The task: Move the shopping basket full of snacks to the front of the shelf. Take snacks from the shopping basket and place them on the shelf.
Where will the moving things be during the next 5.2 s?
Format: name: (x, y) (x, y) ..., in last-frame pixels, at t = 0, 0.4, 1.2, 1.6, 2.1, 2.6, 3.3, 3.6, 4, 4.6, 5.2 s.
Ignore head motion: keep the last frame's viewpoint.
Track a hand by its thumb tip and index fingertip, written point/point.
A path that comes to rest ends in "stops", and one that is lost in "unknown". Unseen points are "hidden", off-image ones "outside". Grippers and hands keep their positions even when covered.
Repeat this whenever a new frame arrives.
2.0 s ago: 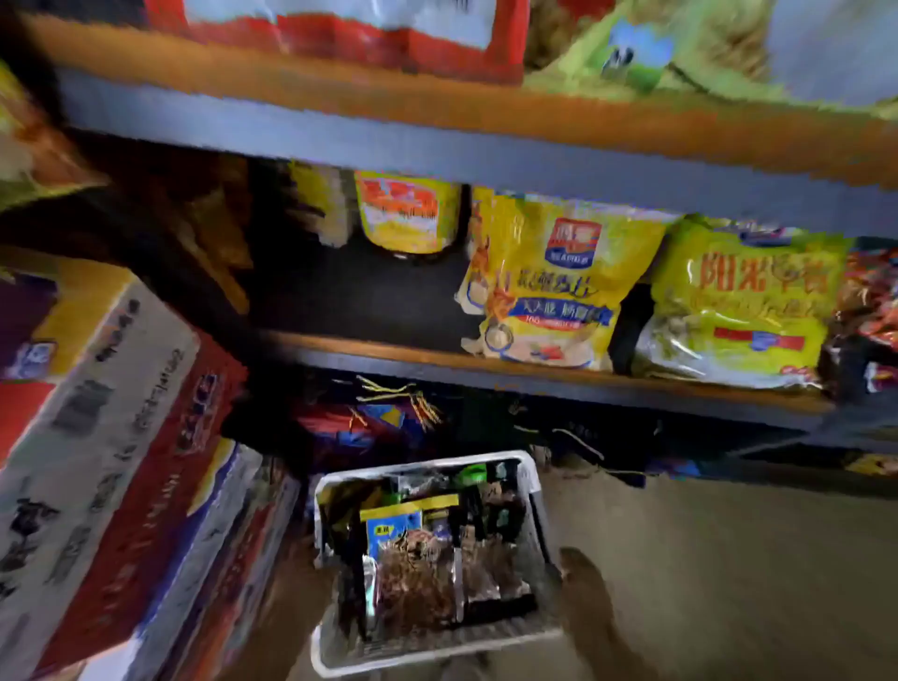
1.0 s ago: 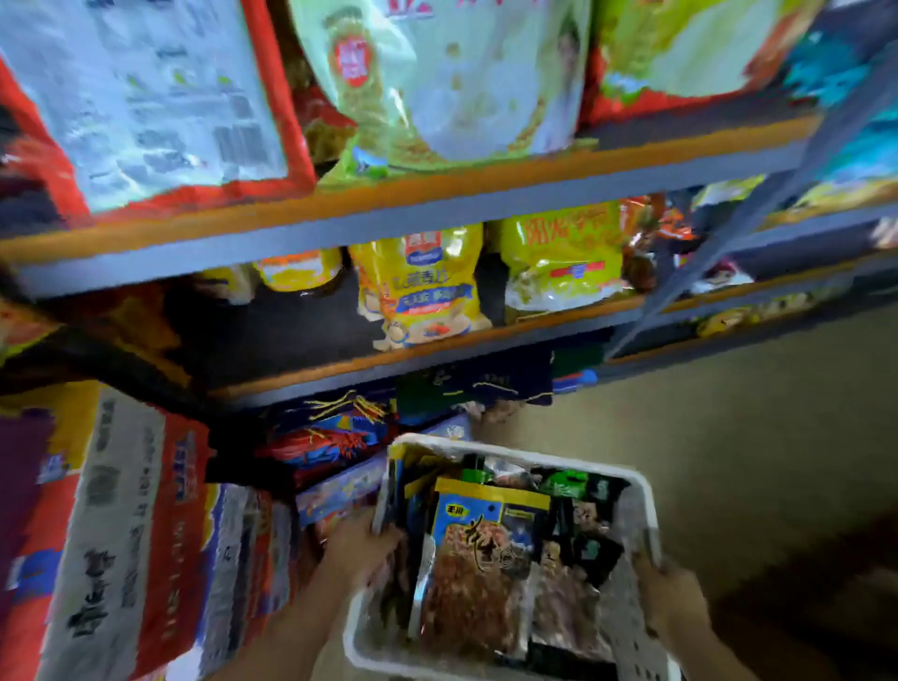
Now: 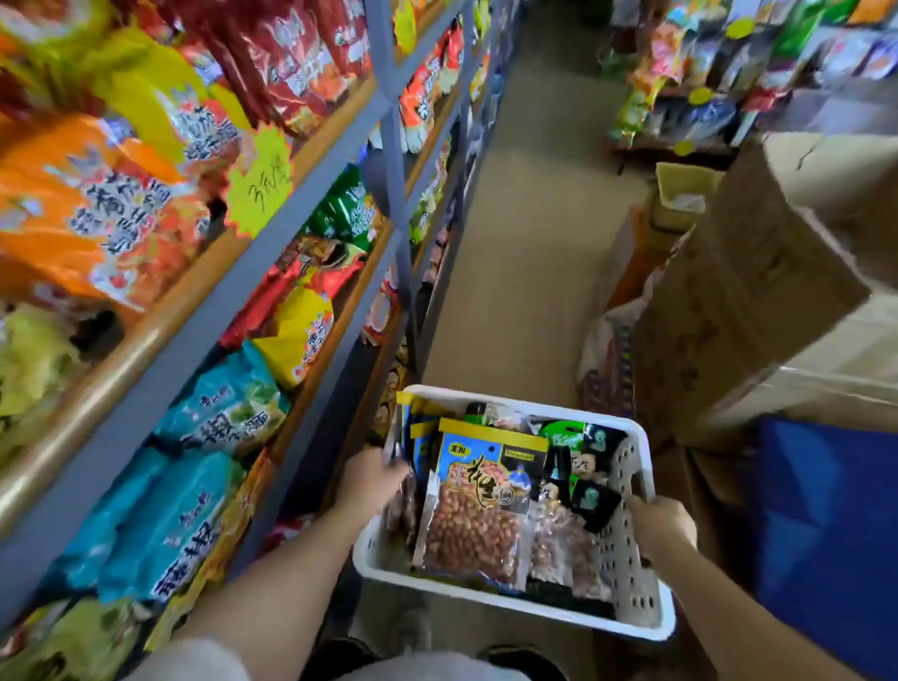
white plastic basket: (515, 508) (544, 294) (582, 104) (629, 72) (690, 54) (766, 73) (759, 183) (752, 198) stops
blue and yellow peanut bag: (480, 506) (480, 506) (480, 506) (480, 506) (480, 506) (480, 506) (480, 506) (480, 506) (747, 194) (747, 197) (809, 79)
green and black peanut bag: (572, 545) (572, 545) (572, 545) (572, 545) (572, 545) (572, 545) (572, 545) (572, 545) (746, 216) (771, 202) (840, 94)
left hand: (404, 466)/(393, 485) (476, 270)/(461, 285) (541, 90)/(534, 93) (594, 61)/(590, 58) (667, 43)/(661, 41) (747, 64)/(745, 53) (747, 168)/(744, 164) (737, 183)/(734, 182) (738, 188)/(737, 189) (742, 193)/(737, 193) (794, 86)/(796, 86)
right hand: (628, 496)/(631, 526) (617, 299)/(627, 301) (631, 115)/(633, 115) (670, 84)/(671, 89) (722, 70)/(721, 66) (794, 93)/(792, 89) (777, 206)/(775, 206) (772, 216)/(768, 220) (763, 204)/(764, 212) (785, 194)/(786, 194) (860, 77)/(860, 81)

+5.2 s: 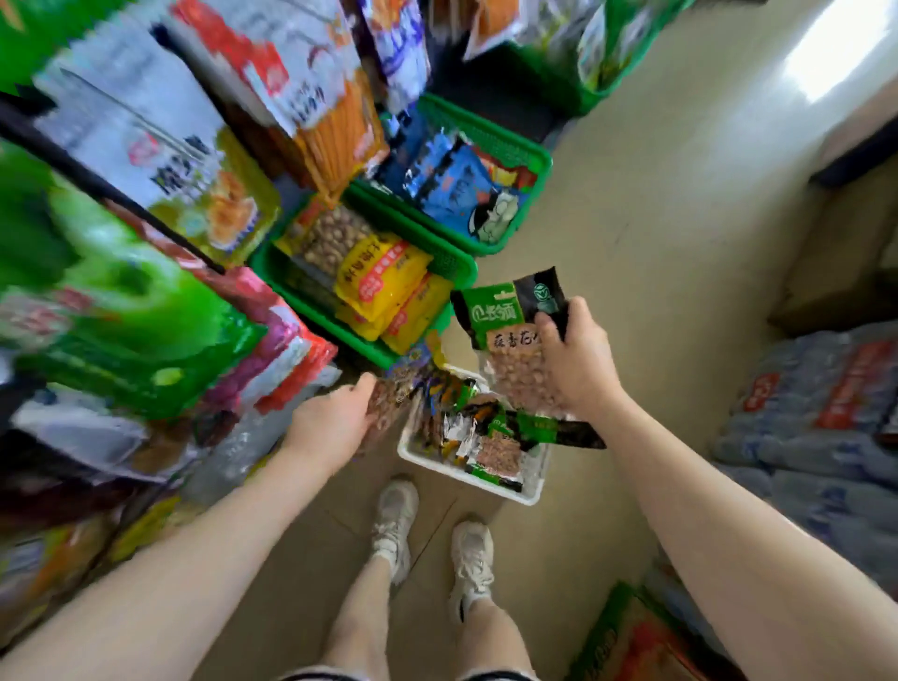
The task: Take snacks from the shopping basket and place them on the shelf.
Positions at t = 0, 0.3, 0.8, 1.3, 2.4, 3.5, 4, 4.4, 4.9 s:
blue and yellow peanut bag: (400, 386) outside hidden hidden hidden hidden hidden hidden hidden
green and black peanut bag: (526, 359) (322, 188) hidden hidden hidden hidden hidden hidden hidden
left hand: (375, 405)/(369, 375) outside unknown
right hand: (541, 309)/(552, 321) outside/(311, 4) unknown

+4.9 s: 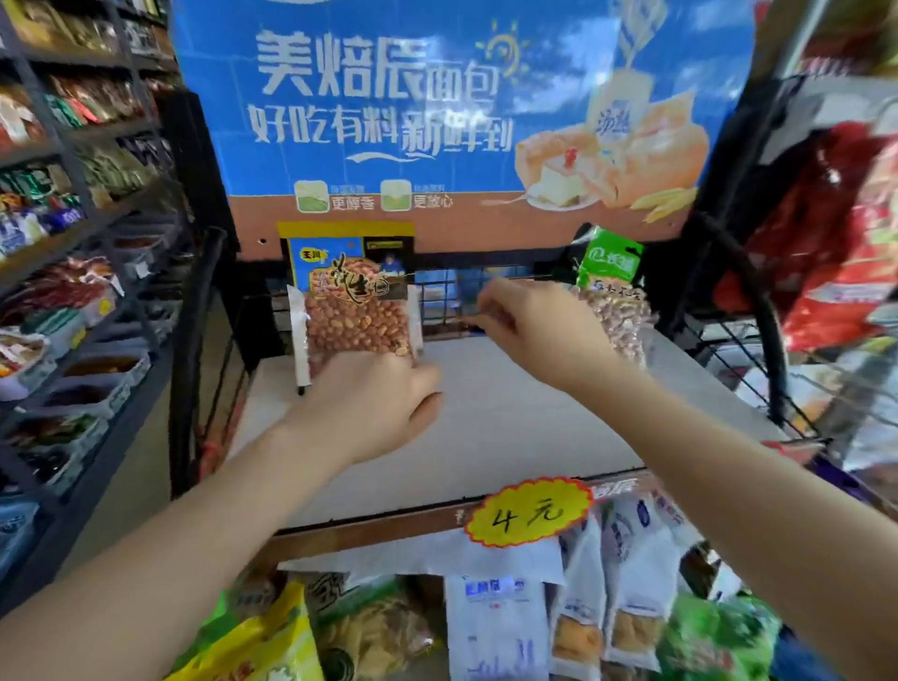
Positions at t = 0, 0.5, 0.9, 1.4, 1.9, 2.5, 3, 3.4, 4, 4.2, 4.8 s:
left hand: (436, 391)/(406, 399) outside outside outside outside outside outside outside outside outside outside
right hand: (482, 309)/(486, 306) outside outside outside outside outside outside outside outside outside outside

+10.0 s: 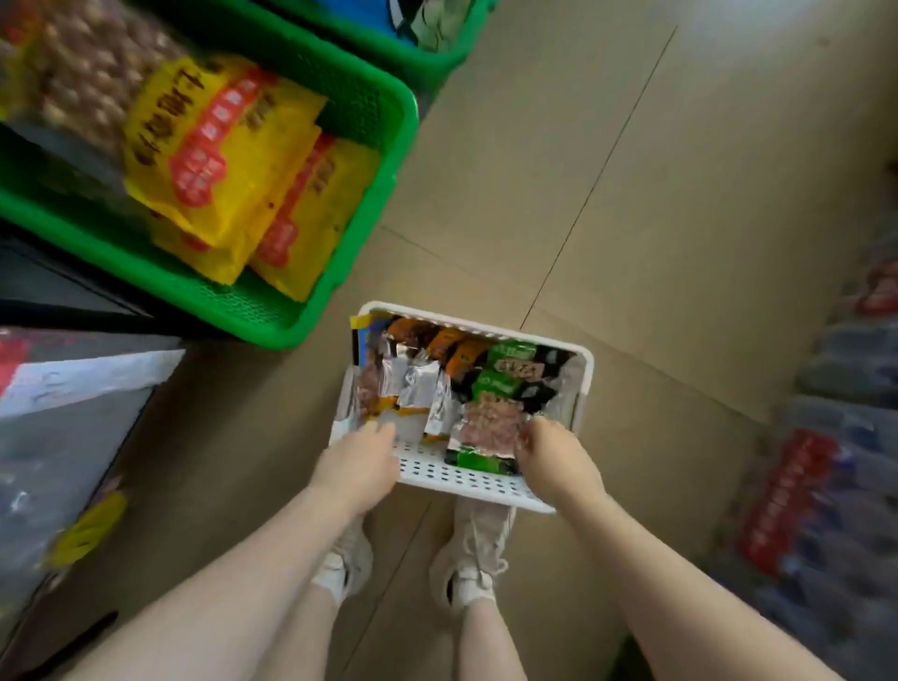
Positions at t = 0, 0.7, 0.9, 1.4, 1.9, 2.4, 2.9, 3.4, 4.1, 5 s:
green and black peanut bag: (492, 421) (503, 409) (536, 404) (528, 403) (562, 268) hidden hidden hidden hidden hidden
orange peanut bag: (425, 372) (432, 369) (431, 368) (432, 377) (89, 277) hidden hidden hidden hidden hidden
left hand: (393, 445)/(391, 439) (417, 393)/(411, 354) (439, 383)/(404, 354) (413, 400)/(413, 373) outside unknown
right hand: (528, 435)/(526, 447) (471, 417)/(512, 396) (522, 421)/(546, 395) (505, 427)/(535, 402) (610, 358)/(644, 248) unknown

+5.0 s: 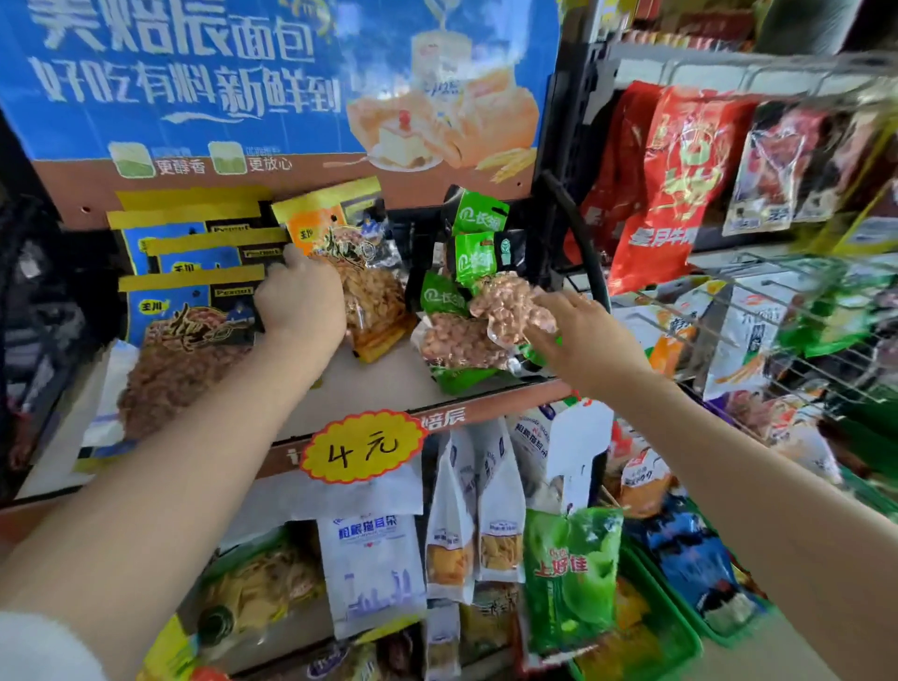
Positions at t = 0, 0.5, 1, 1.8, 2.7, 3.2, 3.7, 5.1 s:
orange peanut bag: (351, 267) (292, 270) stops
orange peanut bag: outside outside outside outside outside (747, 670) (600, 528) (342, 272)
orange peanut bag: outside outside outside outside outside outside (694, 436) hidden
left hand: (314, 292)/(295, 272) (713, 585)/(704, 565) outside outside outside (734, 679)/(714, 643) (598, 558)/(565, 522) (273, 310)/(235, 300)
right hand: (527, 322)/(535, 294) (754, 579)/(745, 567) outside outside outside outside (838, 460)/(831, 462) (336, 179)/(336, 188)

